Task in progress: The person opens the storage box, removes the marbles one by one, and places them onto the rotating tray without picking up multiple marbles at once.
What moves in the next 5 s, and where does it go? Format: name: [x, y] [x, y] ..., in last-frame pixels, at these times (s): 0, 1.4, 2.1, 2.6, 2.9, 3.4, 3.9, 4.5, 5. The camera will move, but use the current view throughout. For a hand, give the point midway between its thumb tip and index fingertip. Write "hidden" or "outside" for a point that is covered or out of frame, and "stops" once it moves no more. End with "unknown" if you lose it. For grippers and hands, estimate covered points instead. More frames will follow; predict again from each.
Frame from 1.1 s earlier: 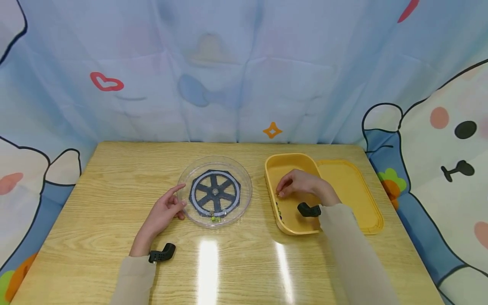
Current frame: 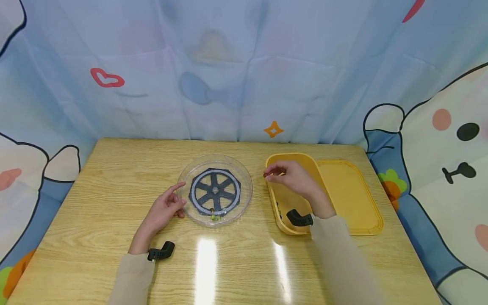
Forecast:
red-orange glass marble: [265, 176] [221, 209] stops
blue glass marble: [277, 205] [277, 205] [277, 205] [277, 205] [277, 205] [278, 204] [279, 203] [279, 192] [275, 184]
right hand: [278, 175] [241, 188] [275, 171] [290, 182] [289, 198] [290, 203] [290, 202] [291, 192] [286, 185]

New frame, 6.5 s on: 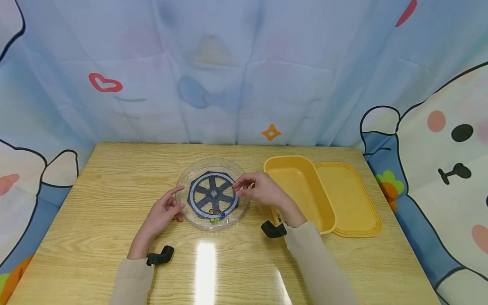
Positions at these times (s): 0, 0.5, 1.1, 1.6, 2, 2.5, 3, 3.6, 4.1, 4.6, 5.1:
yellow-green glass marble: hidden hidden [278, 212] [278, 211] [277, 210] [277, 207] [277, 189] [250, 185] [227, 198] [226, 210] [226, 210]
right hand: [250, 189] [276, 181] [293, 200] [290, 209] [289, 209] [289, 204] [289, 187] [263, 183] [243, 196] [241, 199] [261, 183]

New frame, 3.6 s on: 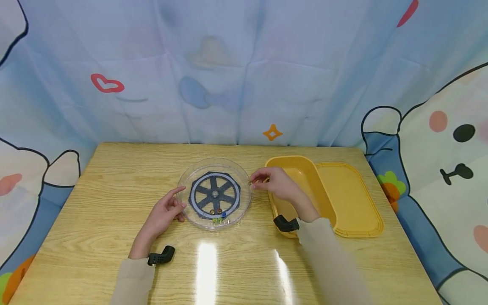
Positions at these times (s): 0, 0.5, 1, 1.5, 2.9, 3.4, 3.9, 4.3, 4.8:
yellow-green glass marble: [251, 186] [228, 198] [227, 210] stops
green glass marble: [280, 216] [280, 216] [280, 216] [280, 216] [280, 216] [280, 215] [280, 212] [280, 210] [282, 197]
right hand: [264, 184] [244, 196] [242, 199] [262, 183] [291, 211] [292, 213] [292, 210] [292, 208] [294, 194]

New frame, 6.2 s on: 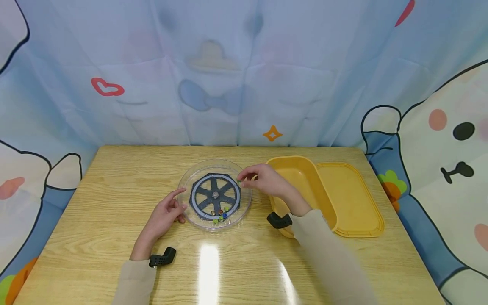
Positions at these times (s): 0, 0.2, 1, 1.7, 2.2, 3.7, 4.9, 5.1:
dark blue glass marble: [281, 220] [281, 220] [281, 220] [281, 220] [281, 220] [281, 205] [252, 189] [245, 190]
right hand: [252, 182] [247, 187] [252, 186] [290, 186] [294, 214] [294, 204] [266, 189] [259, 189]

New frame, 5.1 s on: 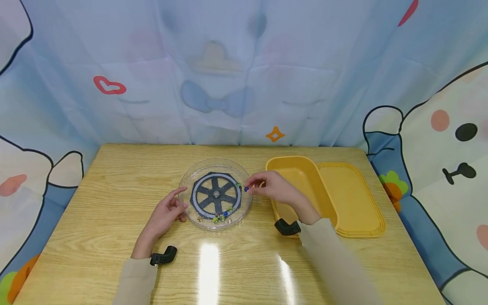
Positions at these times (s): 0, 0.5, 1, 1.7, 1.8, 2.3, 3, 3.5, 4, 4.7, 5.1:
dark blue glass marble: [246, 189] [228, 217] stops
clear glass marble: hidden hidden hidden hidden hidden hidden hidden hidden [281, 218] [281, 202] [267, 192]
right hand: [260, 188] [252, 195] [270, 188] [295, 201] [295, 206] [296, 221] [295, 220] [294, 221] [294, 219] [294, 202] [280, 191]

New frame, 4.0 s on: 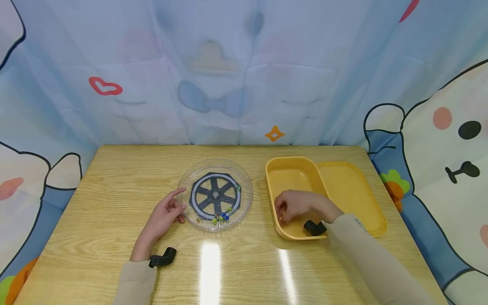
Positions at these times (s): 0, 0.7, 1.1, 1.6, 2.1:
clear glass marble: [281, 219] [281, 202] [266, 192] [242, 189] [232, 191]
right hand: [294, 219] [293, 202] [280, 192] [255, 187] [247, 189]

